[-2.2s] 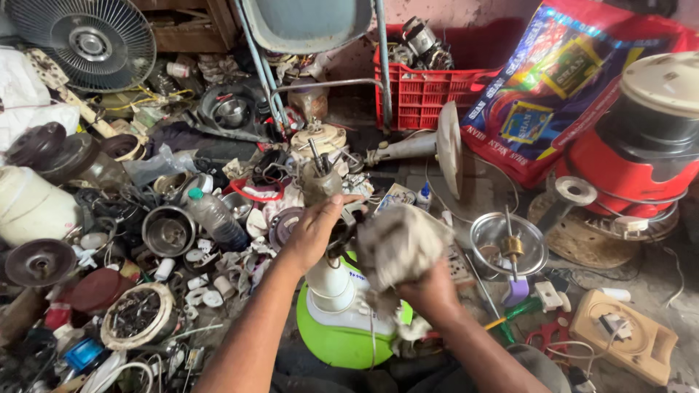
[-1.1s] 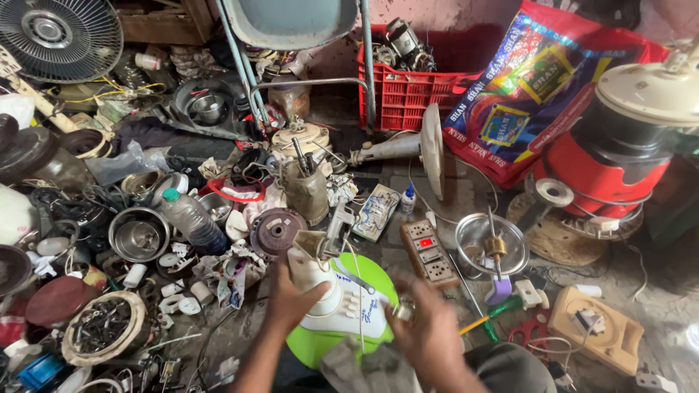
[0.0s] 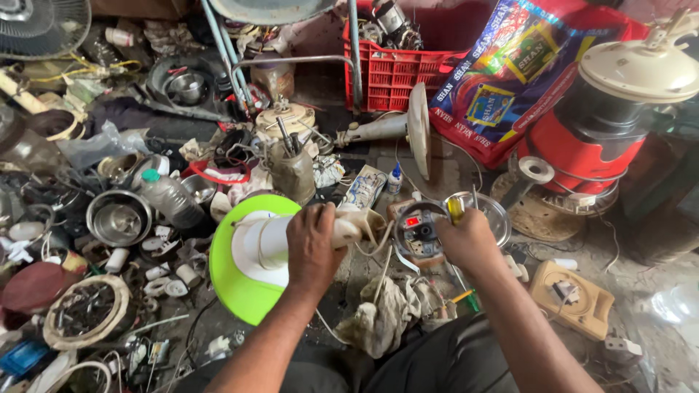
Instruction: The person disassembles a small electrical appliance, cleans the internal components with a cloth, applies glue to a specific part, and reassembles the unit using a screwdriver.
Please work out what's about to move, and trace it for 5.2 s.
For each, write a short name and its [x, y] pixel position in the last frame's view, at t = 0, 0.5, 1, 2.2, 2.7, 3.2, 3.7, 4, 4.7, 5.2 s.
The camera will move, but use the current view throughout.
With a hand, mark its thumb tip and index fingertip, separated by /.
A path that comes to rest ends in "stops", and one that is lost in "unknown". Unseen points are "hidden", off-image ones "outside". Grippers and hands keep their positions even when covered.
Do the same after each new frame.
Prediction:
white table fan stand with green base: [273, 247] [329, 259] [315, 263] [301, 278] [300, 277] [299, 278] [299, 276] [297, 276] [293, 270] [299, 270]
yellow-handled screwdriver: [455, 210] [466, 148] [430, 249] [311, 217] [307, 212] [309, 211] [307, 212] [327, 206] [279, 162] [269, 160]
grey metal motor end cover: [423, 231] [357, 172] [247, 193] [266, 209] [265, 195] [270, 200] [267, 205] [267, 200] [246, 192] [269, 188]
left hand: [346, 248]/[334, 205] [339, 220]/[307, 181] [289, 211]/[281, 186] [266, 215]/[268, 201] [262, 194]/[260, 181] [267, 201]/[264, 187] [265, 206]/[265, 197] [266, 204]/[263, 190] [248, 226]/[248, 211] [288, 205]/[268, 214]
right hand: [440, 221]/[452, 234] [448, 143]/[425, 159] [440, 259]/[436, 243] [283, 226]/[289, 210] [282, 221]/[288, 208] [291, 207]/[296, 221] [290, 217]/[296, 216] [321, 224]/[319, 228] [279, 178]/[285, 169] [261, 173]/[267, 159]

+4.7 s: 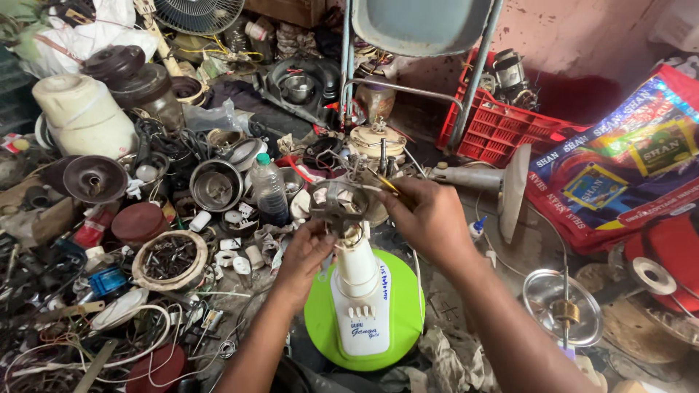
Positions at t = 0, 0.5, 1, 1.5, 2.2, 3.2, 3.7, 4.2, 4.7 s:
white table fan stand with green base: [359, 289] [366, 292] [369, 295] [360, 295] [351, 266] [219, 266] [243, 290] [251, 283] [245, 285]
yellow-handled screwdriver: [388, 183] [378, 179] [435, 311] [508, 328] [596, 348] hidden hidden [477, 295] [490, 282]
grey metal motor end cover: [339, 200] [360, 203] [393, 212] [414, 247] [510, 298] [386, 244] [413, 279] [413, 288] [418, 291]
shallow steel bowl: [561, 307] [561, 307] [561, 307] [561, 307] [561, 307] [514, 281] [423, 294] stops
brass-coloured rotor with steel shaft: [566, 311] [566, 311] [566, 311] [566, 311] [566, 311] [532, 291] [438, 299] stops
small purple plastic piece: [566, 353] [566, 353] [566, 353] [566, 353] [566, 353] [520, 345] [437, 346] [441, 339] [441, 339]
left hand: [334, 233]/[333, 218] [376, 226]/[352, 227] [350, 284]/[347, 240] [389, 271]/[378, 227] [430, 294]/[448, 252] [307, 272]/[315, 223] [333, 300]/[342, 256] [397, 318]/[390, 258] [416, 319]/[395, 277]
right hand: [384, 199]/[390, 191] [367, 188]/[375, 177] [417, 308]/[412, 286] [455, 272]/[461, 245] [575, 322]/[603, 330] [523, 302]/[519, 300] [441, 300]/[439, 302] [467, 296]/[467, 301] [497, 291]/[502, 286]

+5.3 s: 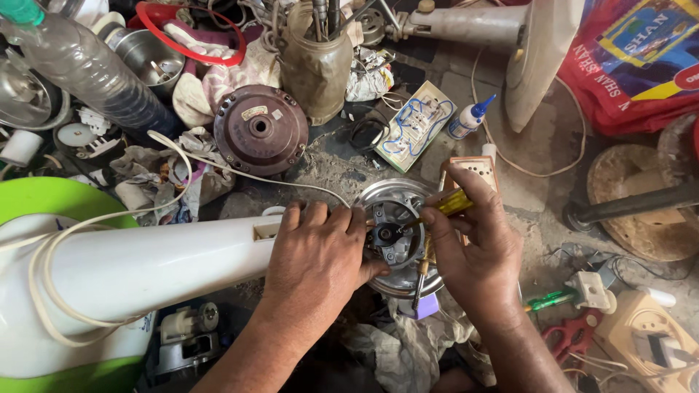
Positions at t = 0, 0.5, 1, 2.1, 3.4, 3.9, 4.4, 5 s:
white table fan stand with green base: [104, 278] [100, 279] [90, 281] [123, 251] [125, 259] [124, 257] [123, 254] [135, 251]
yellow-handled screwdriver: [450, 204] [411, 225] hidden hidden [407, 225] [426, 215] [413, 225] [437, 199]
grey metal motor end cover: [388, 233] [382, 235] [375, 241] [386, 235] [390, 231] [390, 231] [389, 231] [393, 225]
left hand: [383, 277]/[355, 216] [376, 274]/[346, 227] [364, 269]/[342, 235] [350, 237]/[343, 219] [357, 238]/[345, 214] [355, 239]/[346, 216] [352, 237]/[342, 215] [360, 230]/[353, 211]
right hand: [434, 214]/[455, 169] [424, 224]/[405, 210] [423, 207]/[399, 205] [435, 195]/[410, 203] [446, 165]/[426, 169] [492, 161]/[436, 170] [473, 143]/[421, 183] [431, 190]/[444, 185]

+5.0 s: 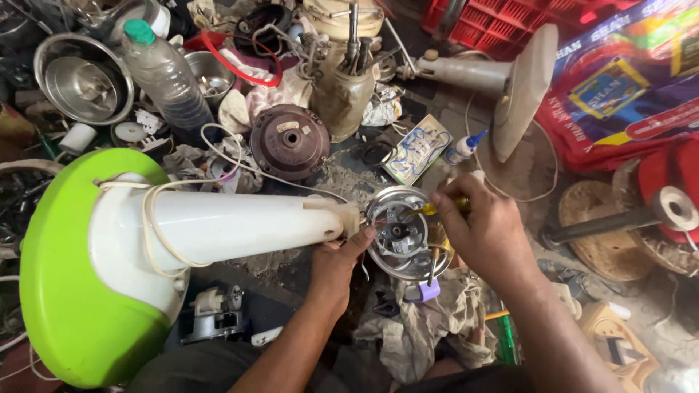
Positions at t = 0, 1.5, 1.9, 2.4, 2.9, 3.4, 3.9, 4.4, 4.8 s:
white table fan stand with green base: [175, 235] [177, 236] [171, 237] [179, 233] [190, 232] stops
yellow-handled screwdriver: [439, 206] [406, 220] [405, 222] [403, 224] [406, 222] hidden hidden hidden hidden
right hand: [435, 198]/[445, 195] [424, 185]/[407, 178] [414, 198]/[397, 199] [397, 212]/[415, 209] [428, 222]/[425, 215] [409, 235]/[401, 225] [410, 228]/[399, 211] [422, 229]/[422, 218] [414, 234]/[407, 221]

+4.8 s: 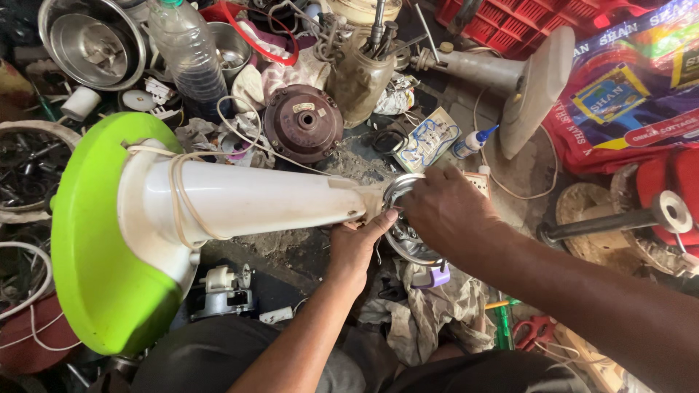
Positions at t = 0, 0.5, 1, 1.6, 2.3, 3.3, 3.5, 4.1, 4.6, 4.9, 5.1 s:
yellow-handled screwdriver: hidden hidden hidden hidden hidden hidden [450, 256] [463, 258] [475, 259] hidden hidden
small black bushing retainer: [410, 218] [410, 218] [410, 218] [410, 218] [410, 218] [410, 218] [410, 218] [407, 218] [442, 203] [381, 286] [394, 285]
left hand: [391, 215]/[372, 198] [392, 215]/[375, 195] [392, 215]/[376, 196] [387, 217]/[375, 200] [388, 215]/[377, 201] [388, 216]/[376, 199] [388, 215]/[376, 199] [388, 215]/[375, 200] [372, 212]/[362, 200] [359, 273]/[381, 272] [371, 283]/[389, 276]
right hand: [424, 223]/[418, 209] [427, 225]/[428, 213] [418, 212]/[420, 200] [400, 223]/[403, 208] [401, 221]/[400, 208] [395, 218]/[407, 210] [418, 201]/[419, 195] [409, 231]/[409, 207] [436, 216]/[444, 198] [390, 293]/[398, 272] [391, 296]/[400, 277]

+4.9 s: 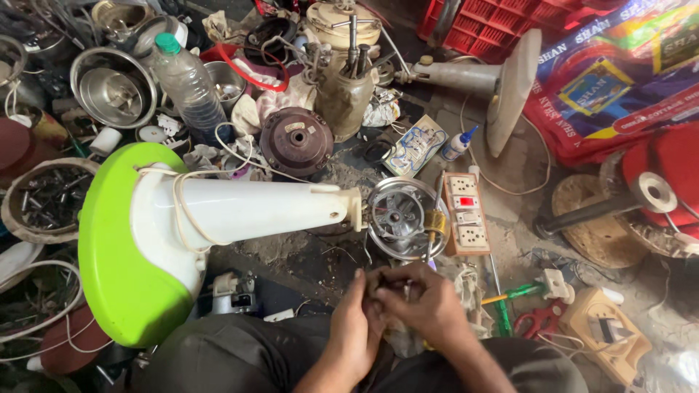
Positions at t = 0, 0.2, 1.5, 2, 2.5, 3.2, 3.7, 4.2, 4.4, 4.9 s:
yellow-handled screwdriver: hidden hidden hidden [417, 327] [420, 331] [419, 328] [434, 321] hidden hidden hidden
small black bushing retainer: [375, 284] [387, 282] hidden [414, 269] [414, 268] [410, 268] [391, 293] [372, 319] [377, 304] hidden
left hand: [358, 275]/[379, 274] [369, 284]/[387, 277] [426, 194]/[423, 194] [371, 207]/[370, 210] [375, 205]/[373, 208] [367, 209]/[372, 208] [355, 274]/[350, 263] [337, 224]/[339, 194] [354, 254]/[351, 244] [311, 251]/[322, 258]

